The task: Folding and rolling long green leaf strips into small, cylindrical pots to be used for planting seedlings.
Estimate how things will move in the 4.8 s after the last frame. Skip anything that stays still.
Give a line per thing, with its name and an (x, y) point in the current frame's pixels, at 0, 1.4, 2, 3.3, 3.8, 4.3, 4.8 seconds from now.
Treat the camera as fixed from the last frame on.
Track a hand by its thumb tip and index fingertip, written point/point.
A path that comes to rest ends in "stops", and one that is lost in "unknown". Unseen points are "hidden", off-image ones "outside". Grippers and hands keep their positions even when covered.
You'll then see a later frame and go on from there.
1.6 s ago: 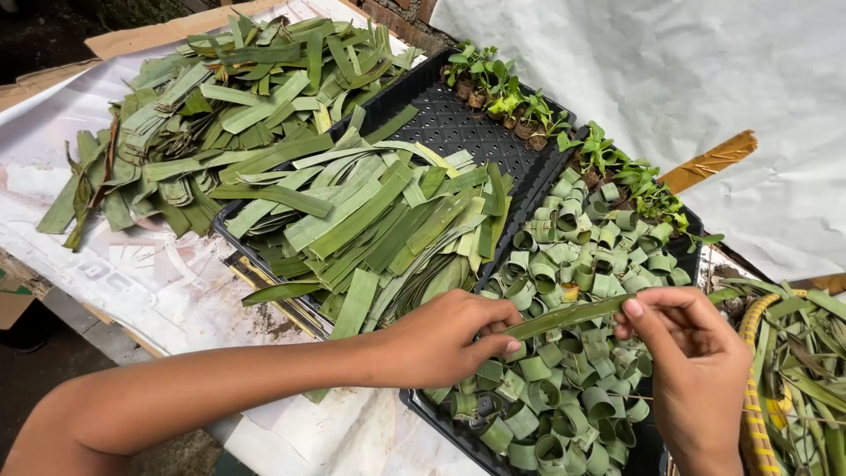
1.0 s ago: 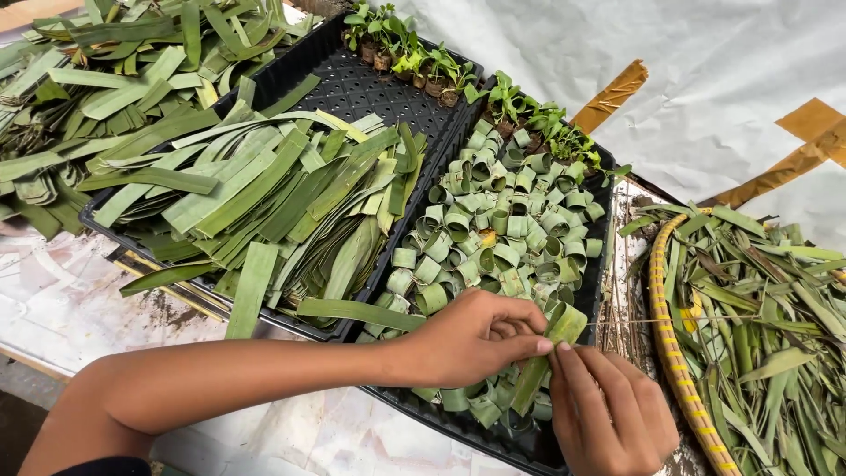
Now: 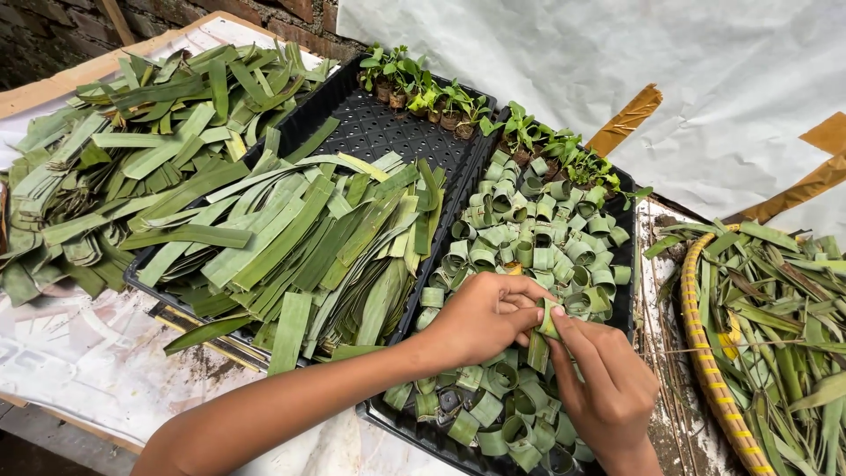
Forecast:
thin wooden stick: (677, 350) (644, 351) (654, 331) (666, 456) (700, 439) stops
left hand: (542, 312)/(555, 310) (540, 319)/(545, 314) (539, 323)/(546, 317) (541, 329)/(545, 323) (545, 315)/(555, 324) (546, 322)/(546, 332) (534, 316)/(550, 317)
right hand: (550, 338)/(555, 320) (660, 327)/(659, 324) (615, 342)/(603, 353) (563, 354)/(547, 338) (572, 344)/(566, 346) (563, 350)/(552, 356) (563, 342)/(559, 341)

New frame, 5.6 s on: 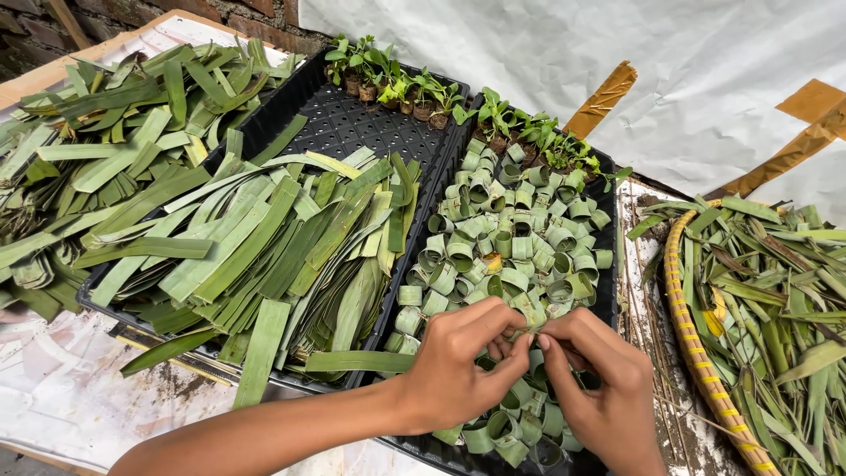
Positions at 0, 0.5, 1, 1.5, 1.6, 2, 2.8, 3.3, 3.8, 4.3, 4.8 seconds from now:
green leaf strip: (531, 327) (527, 318) (518, 301) (517, 315) (518, 317) hidden hidden hidden hidden hidden hidden
green leaf strip: hidden hidden hidden hidden hidden hidden hidden hidden hidden (311, 299) (372, 275)
thin wooden stick: (694, 416) (692, 423) (732, 401) (681, 353) (676, 350) (667, 353) (601, 355) (559, 355) (546, 361) (540, 365) (567, 370)
narrow green leaf strip: hidden hidden hidden hidden hidden hidden hidden hidden (329, 228) (325, 226) (310, 239)
left hand: (530, 338)/(526, 335) (525, 323)/(521, 329) (516, 307)/(516, 312) (496, 327)/(519, 302) (495, 316)/(533, 296) (469, 317)/(494, 317) (258, 285)/(266, 266) (255, 279)/(267, 266) (284, 288)/(282, 274) (324, 300)/(316, 295) (375, 298)/(386, 295)
right hand: (542, 339)/(538, 348) (537, 329)/(532, 331) (568, 345)/(570, 353) (539, 338)/(544, 329) (541, 340)/(544, 326) (520, 342)/(520, 331) (334, 292)/(329, 280) (313, 298)/(326, 278) (312, 291)/(307, 273) (307, 332)/(296, 295) (383, 334)/(379, 329)

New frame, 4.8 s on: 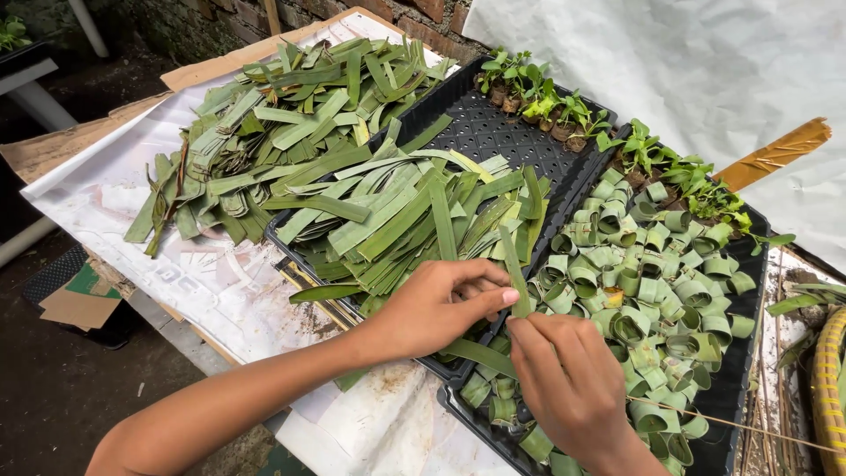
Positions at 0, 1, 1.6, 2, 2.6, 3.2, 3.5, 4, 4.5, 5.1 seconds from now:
green leaf strip: (516, 275) (673, 395) (643, 365) (631, 344) (646, 355) (677, 357) (651, 356) (658, 330) (661, 331) (663, 348)
thin wooden stick: (720, 422) outside (826, 444) (809, 438) (802, 440) (816, 448) (803, 441) (795, 436) outside outside
left hand: (513, 297)/(518, 297) (671, 396)/(669, 382) (631, 364)/(649, 357) (618, 333)/(630, 326) (633, 345)/(651, 335) (656, 389)/(673, 358) (640, 362)/(645, 359) (646, 336)/(646, 327) (653, 337)/(657, 334) (658, 359)/(658, 345)
right hand: (516, 332)/(516, 326) (702, 407)/(697, 396) (655, 376)/(665, 355) (615, 371)/(633, 342) (640, 369)/(651, 364) (667, 374)/(673, 377) (654, 373)/(652, 377) (659, 405)/(667, 395) (683, 366)/(673, 360) (666, 376)/(656, 376)

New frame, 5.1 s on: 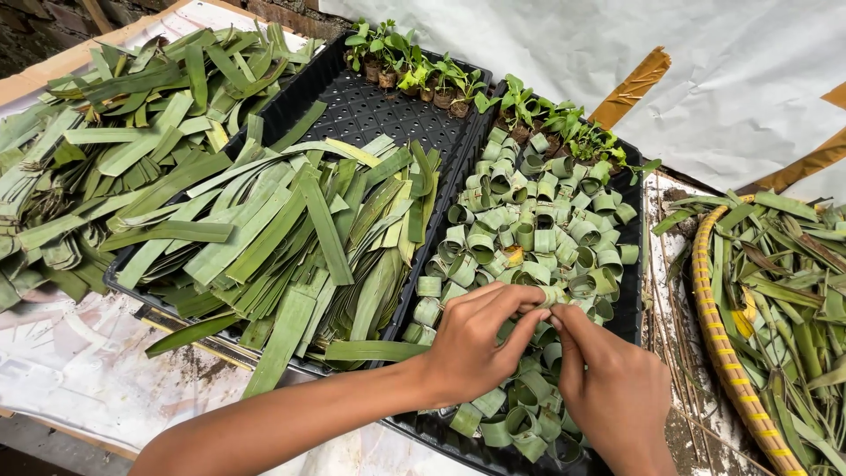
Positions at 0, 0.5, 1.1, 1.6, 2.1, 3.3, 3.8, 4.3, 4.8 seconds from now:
green leaf strip: (551, 299) (543, 296) (545, 297) (541, 300) (549, 294) (553, 302) (534, 298) (540, 304) hidden
thin wooden stick: (694, 423) (711, 419) (709, 412) (691, 416) (699, 409) (712, 415) (725, 349) (730, 359) (702, 347)
left hand: (544, 314)/(542, 300) (535, 291)/(542, 294) (537, 286)/(547, 292) (534, 290)/(543, 295) (546, 304)/(547, 297) (549, 308)/(551, 309) (525, 295)/(525, 279) (514, 304)/(543, 289) (518, 308)/(540, 301)
right hand: (562, 324)/(554, 326) (565, 320)/(558, 323) (571, 329)/(573, 319) (565, 322)/(558, 317) (564, 316)/(555, 314) (572, 320)/(566, 328) (580, 323)/(579, 315) (587, 332)/(583, 337) (569, 344)/(567, 334)

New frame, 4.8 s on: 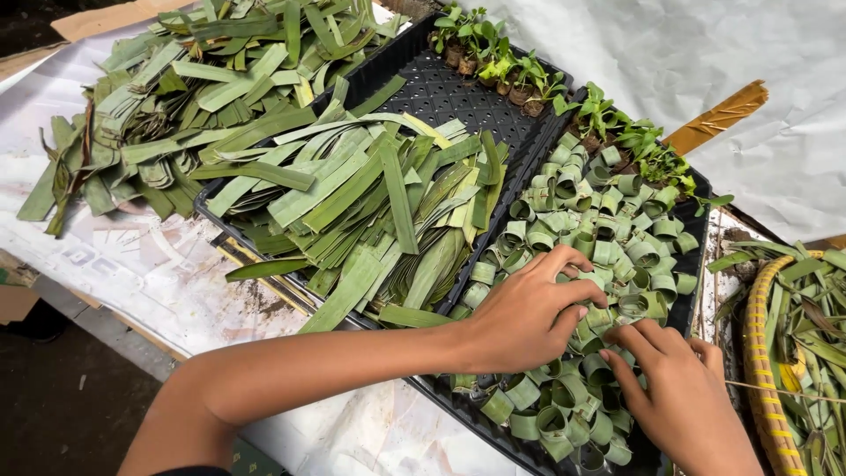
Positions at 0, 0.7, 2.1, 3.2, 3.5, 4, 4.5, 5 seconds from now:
green leaf strip: hidden hidden (423, 192) (625, 276) (689, 334) (696, 322) (662, 310) (655, 309)
thin wooden stick: (753, 386) hidden hidden (685, 377) hidden hidden hidden (804, 380)
left hand: (577, 309)/(599, 307) (377, 235)/(377, 240) (385, 250)/(388, 238) (602, 286)/(582, 306) (682, 336)/(678, 361) (677, 322)/(686, 330) (643, 300)/(662, 308) (640, 302)/(668, 298)
right hand: (610, 357)/(608, 347) (442, 188)/(446, 165) (458, 171)/(460, 171) (707, 278)/(716, 283) (687, 350)/(700, 349) (716, 334)/(748, 303) (661, 337)/(671, 318) (641, 350)/(676, 328)

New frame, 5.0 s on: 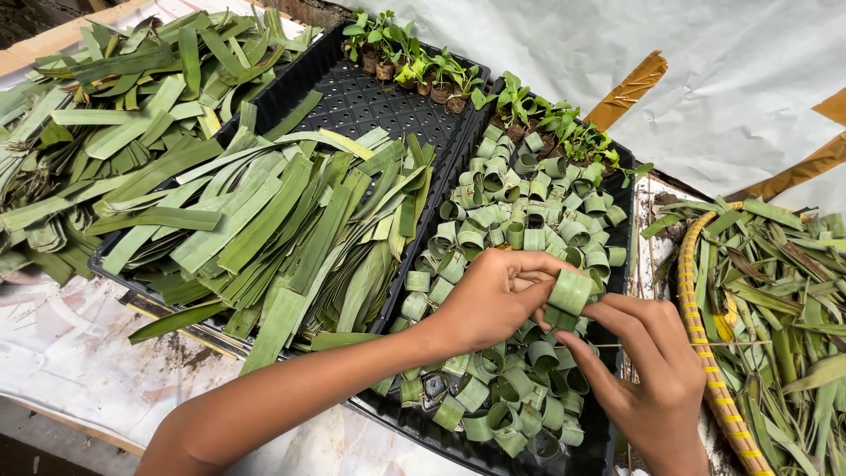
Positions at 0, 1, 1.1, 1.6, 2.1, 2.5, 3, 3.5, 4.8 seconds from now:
green leaf strip: (570, 294) (598, 304) (599, 302) (569, 292) (560, 284) (568, 290) (572, 303) stops
thin wooden stick: (701, 344) (717, 346) (717, 346) (704, 343) (712, 379) (720, 418) (700, 456) (722, 433) (723, 432)
left hand: (557, 288)/(583, 280) (588, 321)/(587, 313) (588, 323)/(584, 309) (563, 299)/(560, 296) (553, 289)/(553, 288) (562, 304)/(561, 293) (565, 318)/(564, 306) (561, 285)/(566, 298) (570, 312)/(569, 316)
right hand: (561, 337)/(588, 310) (606, 314)/(608, 322) (603, 314)/(608, 322) (579, 340)/(594, 324) (604, 318)/(599, 308) (589, 321)/(579, 308) (578, 330)/(567, 323) (591, 326)/(591, 317) (581, 320)/(575, 325)

